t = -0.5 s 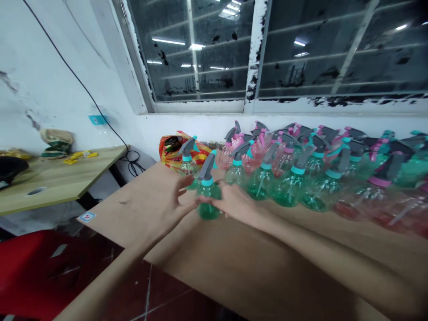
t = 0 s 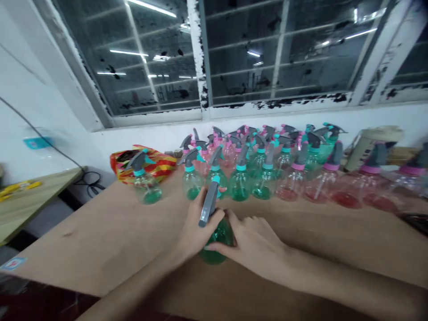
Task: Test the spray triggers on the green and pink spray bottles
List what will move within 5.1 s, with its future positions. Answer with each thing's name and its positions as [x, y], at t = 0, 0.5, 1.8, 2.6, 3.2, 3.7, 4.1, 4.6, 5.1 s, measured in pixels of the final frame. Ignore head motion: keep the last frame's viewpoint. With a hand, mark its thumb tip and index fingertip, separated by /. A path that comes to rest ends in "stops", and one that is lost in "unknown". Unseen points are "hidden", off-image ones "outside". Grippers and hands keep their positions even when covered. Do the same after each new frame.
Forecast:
green spray bottle: [215, 232] [255, 211] stops
left hand: [221, 208]/[224, 190] [264, 191]/[266, 180] [264, 196]/[266, 183] [265, 196]/[269, 184] [262, 196]/[266, 191] [263, 197]/[266, 190] [264, 195]/[264, 190] [267, 191]/[268, 184] [265, 194]/[267, 186]
right hand: [209, 246]/[222, 220] [278, 243]/[267, 214] unknown

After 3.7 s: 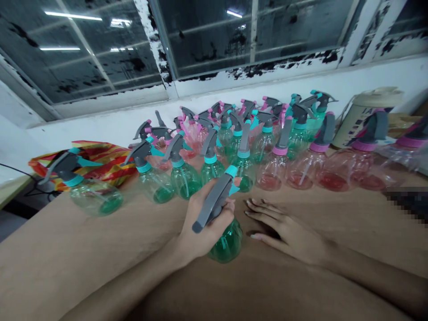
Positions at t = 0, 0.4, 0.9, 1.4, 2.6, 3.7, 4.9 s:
green spray bottle: [224, 229] [224, 229] [224, 229] [224, 229] [224, 229] [123, 202] [123, 186]
left hand: [232, 207]/[237, 196] [233, 204]/[234, 196] [236, 200]/[238, 189] [234, 202]/[238, 189] [235, 202]/[238, 186] [116, 182]/[117, 180] [98, 237]/[87, 220]
right hand: [257, 237]/[245, 211] [257, 237]/[246, 211] [257, 238]/[245, 212] [257, 238]/[246, 212] [257, 238]/[246, 213] [235, 222]/[234, 212] [139, 189]/[161, 173]

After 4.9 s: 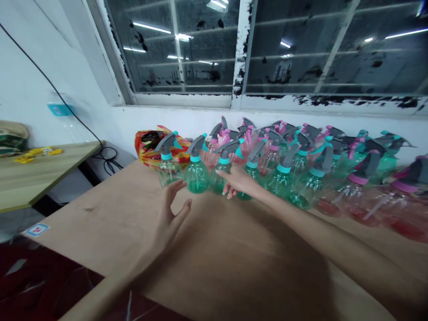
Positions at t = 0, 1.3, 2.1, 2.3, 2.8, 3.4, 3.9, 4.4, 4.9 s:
green spray bottle: [223, 173] [306, 238] [320, 224] [323, 221] [321, 222] [318, 221] [319, 221] [317, 220] [321, 220]
left hand: [190, 199]/[184, 184] [312, 216]/[331, 196] unknown
right hand: [214, 172]/[225, 165] [335, 270]/[316, 231] [335, 252]/[318, 224] [336, 251]/[319, 224] [340, 251]/[321, 224] [340, 251]/[322, 224] unknown

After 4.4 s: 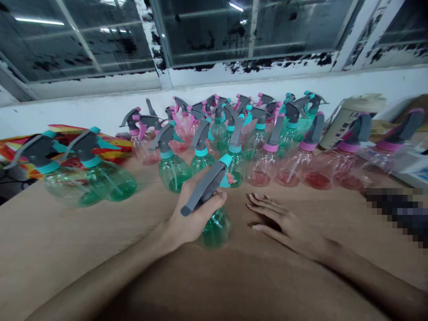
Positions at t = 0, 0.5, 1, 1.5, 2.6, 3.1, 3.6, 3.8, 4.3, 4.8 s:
green spray bottle: [213, 215] [213, 215] [213, 216] [214, 219] [214, 221] [215, 220] [214, 221] [208, 224] [131, 212] [140, 182]
left hand: [223, 193]/[228, 185] [221, 192]/[224, 192] [222, 193]/[227, 192] [226, 194]/[232, 191] [225, 198]/[233, 198] [235, 199]/[232, 185] [233, 211]/[222, 192] [218, 222]/[214, 203] [131, 207]/[124, 196] [145, 175]/[128, 168]

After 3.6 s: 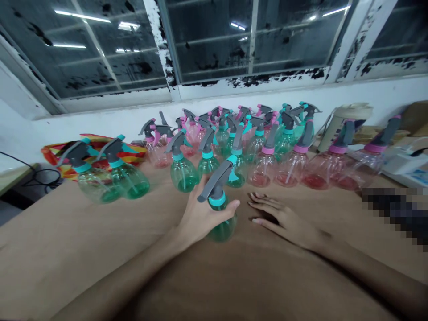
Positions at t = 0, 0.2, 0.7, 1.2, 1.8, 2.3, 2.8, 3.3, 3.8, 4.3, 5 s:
green spray bottle: [219, 212] [213, 215] [148, 205] [155, 181] [154, 173] stops
green spray bottle: [182, 169] [182, 169] [182, 169] [182, 169] [184, 176] [179, 198] [207, 269] [231, 225] [234, 212] stops
left hand: [235, 202]/[226, 187] [223, 212]/[219, 197] [150, 200]/[143, 191] [160, 175]/[146, 168] [153, 183]/[126, 161] [149, 231]/[145, 201] [231, 251]/[226, 206] [237, 201]/[247, 178] [241, 191]/[251, 174] [244, 193]/[253, 181] [240, 194]/[249, 178]
right hand: [257, 223]/[248, 203] [256, 222]/[248, 204] [218, 210]/[218, 205] [172, 179]/[189, 161] [171, 176]/[193, 159] [165, 202]/[185, 184] [196, 284]/[221, 255] [278, 223]/[271, 205] [261, 210]/[252, 202] [265, 214]/[255, 202] [266, 215]/[256, 203]

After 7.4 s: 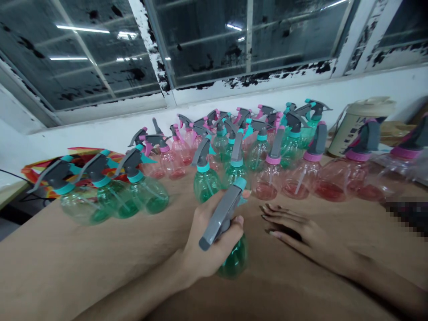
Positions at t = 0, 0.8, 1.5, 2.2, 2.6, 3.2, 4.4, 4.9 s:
green spray bottle: [231, 244] [229, 245] [229, 242] [228, 241] [227, 242] [208, 241] [175, 191] [176, 189]
left hand: [238, 218]/[248, 199] [239, 217]/[244, 214] [239, 217]/[250, 200] [237, 213]/[246, 204] [240, 215]/[239, 198] [215, 226]/[215, 215] [181, 176]/[175, 174] [180, 179]/[170, 167]

